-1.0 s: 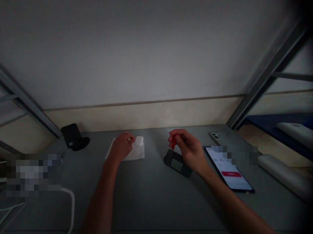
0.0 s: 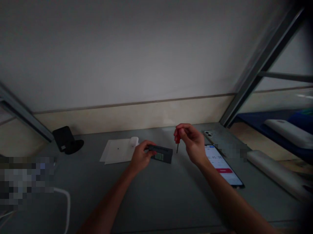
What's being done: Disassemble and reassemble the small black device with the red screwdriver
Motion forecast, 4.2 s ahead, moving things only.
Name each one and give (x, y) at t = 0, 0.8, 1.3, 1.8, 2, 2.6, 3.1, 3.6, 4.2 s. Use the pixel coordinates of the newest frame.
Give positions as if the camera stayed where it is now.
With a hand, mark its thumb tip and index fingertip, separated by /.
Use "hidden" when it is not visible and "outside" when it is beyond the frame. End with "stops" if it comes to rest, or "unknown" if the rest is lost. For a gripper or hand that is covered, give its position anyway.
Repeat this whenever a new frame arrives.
red screwdriver: (179, 140) (170, 140) (172, 141) (172, 141) (171, 140) (173, 140) (172, 142) (170, 143) (172, 139)
left hand: (155, 152)/(155, 146) (155, 152)/(156, 147) (159, 153)/(159, 145) (167, 154)/(172, 149) (168, 154)/(171, 150) (167, 154)/(171, 149) stops
right hand: (181, 130)/(178, 129) (169, 140)/(168, 139) (173, 138)/(168, 140) (172, 139)/(166, 140) (171, 140)/(166, 141) (171, 140)/(166, 140) (174, 138)/(167, 138) (170, 142)/(167, 141) (172, 140)/(168, 138)

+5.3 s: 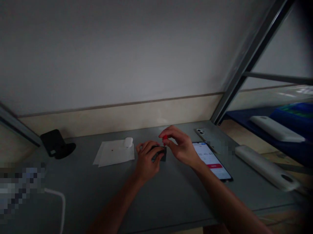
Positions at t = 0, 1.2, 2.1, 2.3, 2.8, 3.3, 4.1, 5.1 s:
red screwdriver: (165, 140) (165, 137) (174, 132) (172, 132) (170, 136) (167, 136) hidden hidden
small black device with circuit board: (155, 153) (155, 152) (154, 150) (154, 149) (155, 152) (151, 150) (156, 158) (156, 160)
left hand: (163, 153)/(165, 150) (163, 153)/(164, 150) (155, 148)/(154, 142) (154, 147)/(154, 141) (157, 160)/(159, 149) (150, 146)/(153, 147) (150, 157)/(151, 156) (148, 146)/(149, 151)
right hand: (164, 139)/(161, 139) (164, 139)/(161, 134) (173, 130)/(171, 127) (172, 131)/(169, 127) (170, 133)/(166, 130) (168, 137)/(160, 135) (160, 147)/(155, 146) (157, 144)/(155, 145)

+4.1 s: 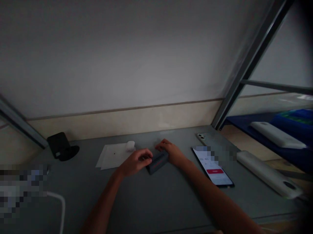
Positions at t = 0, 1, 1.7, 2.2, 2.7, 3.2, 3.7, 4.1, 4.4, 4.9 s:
red screwdriver: hidden hidden hidden hidden (161, 142) (159, 146) (160, 144) (176, 138) (174, 138) (170, 140)
left hand: (152, 161)/(153, 160) (150, 149)/(151, 154) (149, 150)/(150, 152) (149, 150)/(151, 153) (153, 149)/(153, 145) (154, 151)/(157, 149) (115, 154)/(118, 155) (144, 168)/(148, 155) (154, 166)/(155, 156) (159, 161)/(157, 154)
right hand: (161, 151)/(156, 150) (158, 148)/(156, 149) (161, 147)/(159, 148) (160, 147)/(159, 149) (157, 144)/(157, 147) (154, 148)/(154, 151) (158, 146)/(156, 146) (175, 131)/(174, 131) (176, 130)/(174, 131) (172, 134)/(170, 135)

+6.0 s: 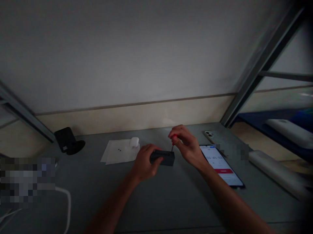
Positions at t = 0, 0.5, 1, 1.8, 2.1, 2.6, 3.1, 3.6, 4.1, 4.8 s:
red screwdriver: (174, 140) (176, 140) (174, 141) (175, 141) (174, 139) (174, 141) (175, 140) (185, 134) (180, 137) (176, 137)
small black device with circuit board: (162, 157) (163, 157) (164, 157) (164, 157) (164, 157) (164, 157) (164, 158) (162, 160) (162, 160) (171, 160)
left hand: (163, 159)/(162, 153) (173, 160)/(172, 154) (173, 160)/(173, 153) (173, 160)/(173, 153) (172, 160)/(173, 153) (172, 159)/(173, 153) (169, 154)/(171, 157) (168, 151)/(167, 152) (117, 151)/(119, 150) (166, 159)/(167, 154)
right hand: (174, 138)/(169, 139) (175, 138)/(172, 139) (173, 139)/(168, 140) (175, 137)/(169, 137) (173, 138)/(169, 138) (173, 138)/(169, 139) (176, 137)/(168, 137) (189, 128)/(183, 127) (181, 132)/(176, 131) (177, 134)/(176, 128)

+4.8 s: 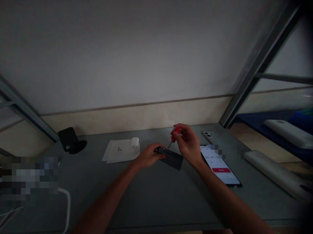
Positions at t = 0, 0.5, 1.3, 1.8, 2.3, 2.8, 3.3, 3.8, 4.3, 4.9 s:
red screwdriver: (174, 136) (176, 134) (177, 134) (174, 138) (173, 136) (171, 138) (170, 138) (170, 140) stops
small black device with circuit board: (170, 158) (173, 157) (164, 149) (164, 150) (163, 149) (161, 150) stops
left hand: (165, 157)/(166, 153) (176, 160)/(172, 149) (157, 149)/(161, 144) (157, 149)/(162, 145) (155, 148)/(161, 145) (165, 150)/(169, 148) stops
right hand: (175, 133)/(175, 128) (182, 129)/(180, 130) (177, 132)/(177, 131) (175, 134)/(171, 136) (173, 136)/(170, 135) (172, 137)/(167, 134) (171, 139)/(168, 136) (170, 139)/(165, 137) stops

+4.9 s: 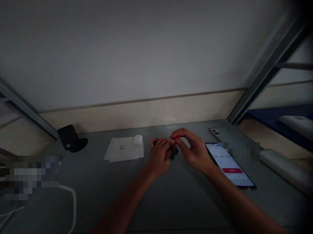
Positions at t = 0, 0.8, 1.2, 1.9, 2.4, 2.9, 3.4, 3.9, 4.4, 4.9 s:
red screwdriver: (176, 140) (187, 133) (185, 134) (170, 140) (173, 138) (192, 133) (182, 131) (171, 141) (168, 144) (169, 144)
small black device with circuit board: (166, 150) (165, 149) (165, 149) (166, 149) (162, 146) (162, 148) (166, 154) (168, 165) stops
left hand: (171, 150)/(177, 148) (149, 139)/(153, 138) (118, 147)/(122, 147) (148, 144)/(147, 136) (158, 148)/(155, 143) (157, 152)/(156, 151) (160, 157)/(163, 147) (165, 154)/(168, 145) (166, 152)/(170, 148) (169, 149)/(170, 147)
right hand: (177, 140)/(172, 138) (189, 128)/(188, 126) (186, 129)/(184, 127) (173, 160)/(166, 143) (172, 153)/(168, 142) (188, 133)/(187, 132) (181, 131)/(181, 130) (169, 141)/(171, 140) (169, 143)/(164, 142) (169, 143)/(162, 142)

